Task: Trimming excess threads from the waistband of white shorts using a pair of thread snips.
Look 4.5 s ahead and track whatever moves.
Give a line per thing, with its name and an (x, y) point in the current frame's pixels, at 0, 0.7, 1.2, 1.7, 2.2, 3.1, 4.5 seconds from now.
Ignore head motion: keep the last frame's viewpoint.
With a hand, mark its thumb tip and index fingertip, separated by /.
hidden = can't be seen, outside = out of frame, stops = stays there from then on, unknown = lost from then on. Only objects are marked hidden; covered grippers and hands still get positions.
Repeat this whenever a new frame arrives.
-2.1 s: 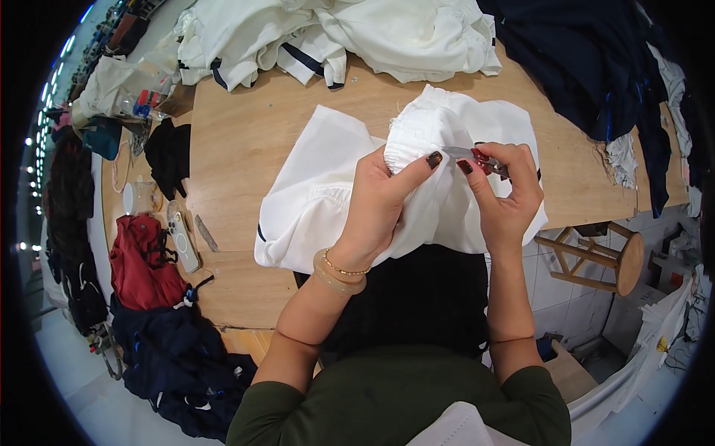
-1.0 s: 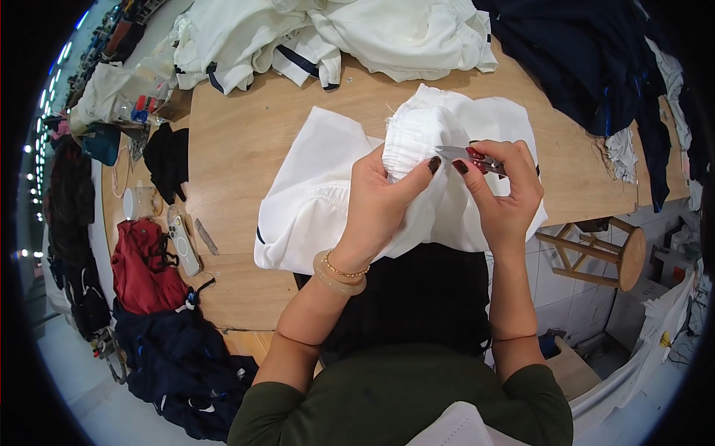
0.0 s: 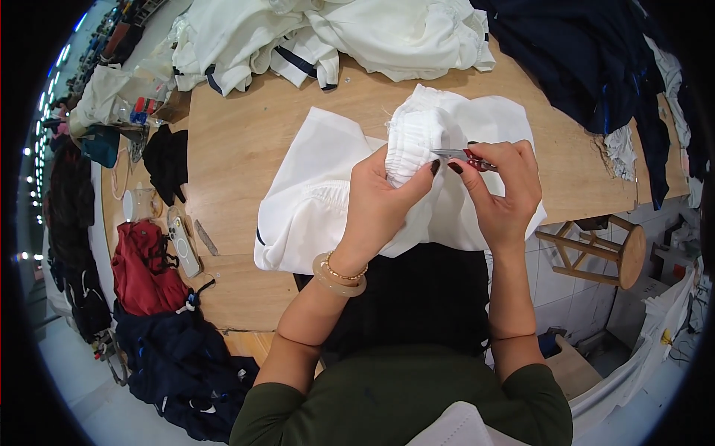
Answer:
white shorts with navy trim: (421, 203) (414, 202) (413, 202) (411, 205) (410, 205) (410, 204) (406, 199)
right hand: (453, 163)/(471, 152) (452, 163)/(469, 151) (449, 169)/(465, 155) (453, 161)/(468, 147) (451, 168)/(466, 153) (436, 169)/(454, 149) (453, 163)/(468, 151)

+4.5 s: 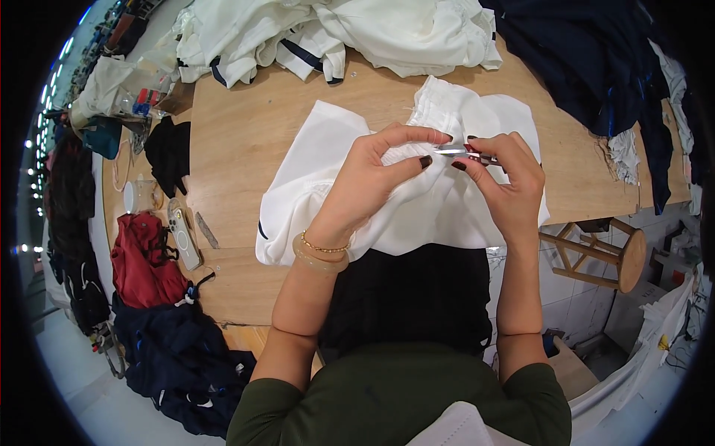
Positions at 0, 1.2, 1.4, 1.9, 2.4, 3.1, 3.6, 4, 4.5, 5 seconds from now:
red-handled thread snips: (469, 153) (480, 144) (472, 147) (475, 148) (471, 149) (481, 121) (441, 156) (460, 151) (463, 150) (466, 146)
left hand: (421, 165)/(441, 142) (424, 176)/(429, 122) (424, 178)/(434, 125) (423, 179)/(432, 126) (424, 182)/(432, 128) (387, 179)/(387, 159) (385, 177)/(380, 158) (277, 433)/(398, 440) (274, 436)/outside (454, 396)/(461, 403)
right hand: (459, 160)/(474, 148) (471, 156)/(486, 138) (464, 158)/(478, 141) (467, 159)/(481, 142) (464, 161)/(478, 144) (468, 151)/(458, 145) (455, 157)/(442, 145) (461, 159)/(453, 144) (459, 155)/(454, 145) (463, 156)/(459, 138)

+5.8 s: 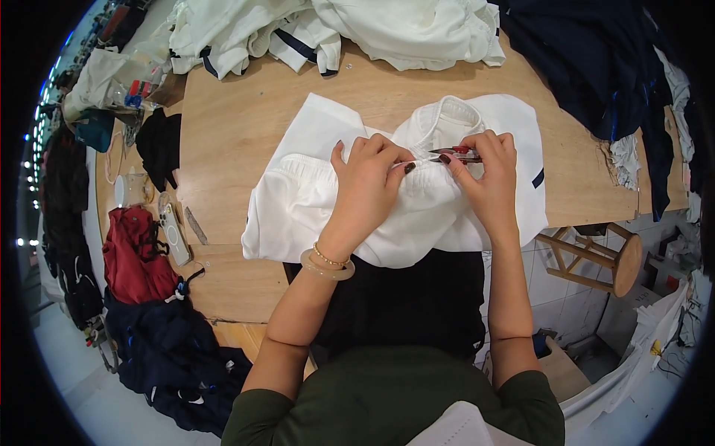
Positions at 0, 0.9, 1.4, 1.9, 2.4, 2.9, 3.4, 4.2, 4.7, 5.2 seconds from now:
red-handled thread snips: (458, 154) (451, 152) (451, 153) (447, 151) (516, 135) (459, 143) (458, 143) (458, 145) (458, 136) (453, 145)
right hand: (446, 160)/(462, 154) (439, 158)/(457, 151) (439, 160)/(457, 153) (431, 158)/(445, 152) (506, 133)/(509, 133) (447, 150)/(459, 140) (443, 150)/(459, 144) (443, 150)/(459, 144) (446, 137)/(451, 141) (443, 160)/(455, 137)

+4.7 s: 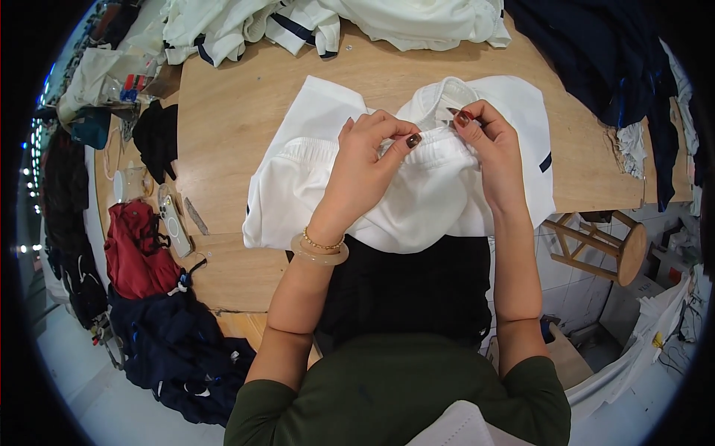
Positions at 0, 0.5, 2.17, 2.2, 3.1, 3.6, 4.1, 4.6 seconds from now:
red-handled thread snips: (464, 117) (458, 127) (483, 105) (484, 106) (474, 155) (471, 154) (470, 148) (469, 148)
left hand: (413, 143)/(412, 139) (407, 145)/(407, 139) (418, 134)/(418, 140) (418, 135)/(418, 141) (424, 146)/(418, 153) (422, 148)/(416, 153) (412, 138)/(406, 147) (414, 137)/(407, 143)
right hand: (451, 118)/(456, 123) (448, 142)/(460, 119) (456, 115)/(451, 115) (457, 116)/(451, 117) (468, 168)/(478, 138) (461, 164)/(471, 134) (455, 164)/(469, 139) (460, 159)/(479, 145)

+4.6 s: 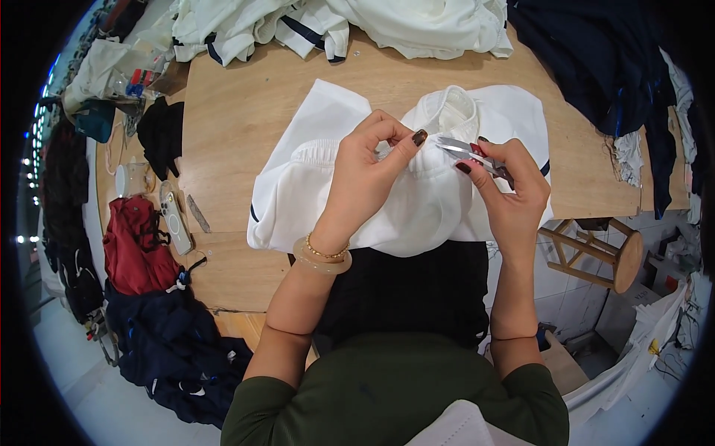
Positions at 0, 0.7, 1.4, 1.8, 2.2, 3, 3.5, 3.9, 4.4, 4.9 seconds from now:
white shorts with navy trim: (407, 181) (409, 181) (411, 182) (408, 189) (413, 193) (409, 188) (407, 184) (409, 191) (406, 199) (406, 199)
red-handled thread snips: (471, 154) (470, 154) (466, 142) (466, 144) (490, 157) (480, 159) (512, 155) (441, 171) (460, 180) (507, 148)
right hand: (463, 165)/(481, 152) (460, 165)/(478, 153) (454, 152)/(469, 142) (455, 152)/(473, 138) (482, 164)/(496, 151) (469, 169)/(491, 164) (505, 151)/(507, 144) (443, 168)/(433, 150) (447, 177)/(446, 159) (492, 160)/(498, 144)

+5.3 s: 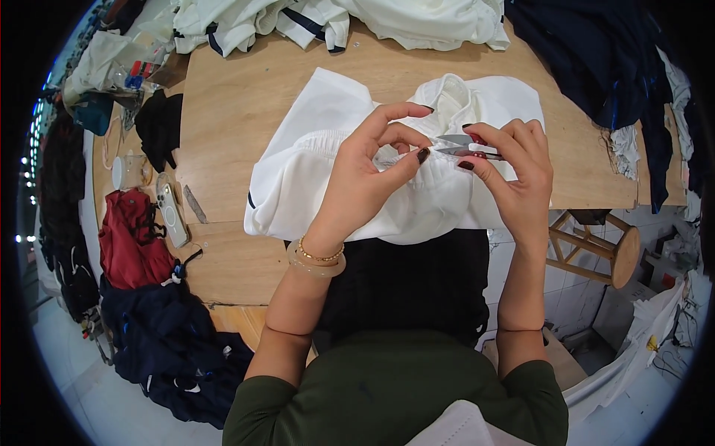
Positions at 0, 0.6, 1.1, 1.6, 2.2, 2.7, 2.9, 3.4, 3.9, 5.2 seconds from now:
white shorts with navy trim: (409, 187) (409, 185) (409, 185) (402, 180) (407, 176) (405, 171) (406, 171) (424, 178) (437, 186) (403, 172)
red-handled thread snips: (469, 146) (469, 147) (471, 140) (447, 168) (491, 80) (480, 134) (452, 136) (448, 107) (454, 133) (494, 129)
left hand: (418, 159)/(424, 116) (418, 156)/(423, 114) (418, 157)/(425, 112) (421, 145)/(418, 111) (413, 144)/(424, 135) (413, 134)/(416, 116) (412, 134)/(411, 117) (424, 144)/(421, 127) (435, 160)/(428, 141) (418, 132)/(427, 130)
right hand: (462, 162)/(473, 135) (462, 162)/(474, 136) (460, 155)/(467, 131) (453, 159)/(443, 135) (472, 89)/(459, 90) (470, 141)/(452, 110) (456, 136)/(442, 119) (441, 119)/(442, 113) (462, 140)/(454, 130) (488, 138)/(496, 125)

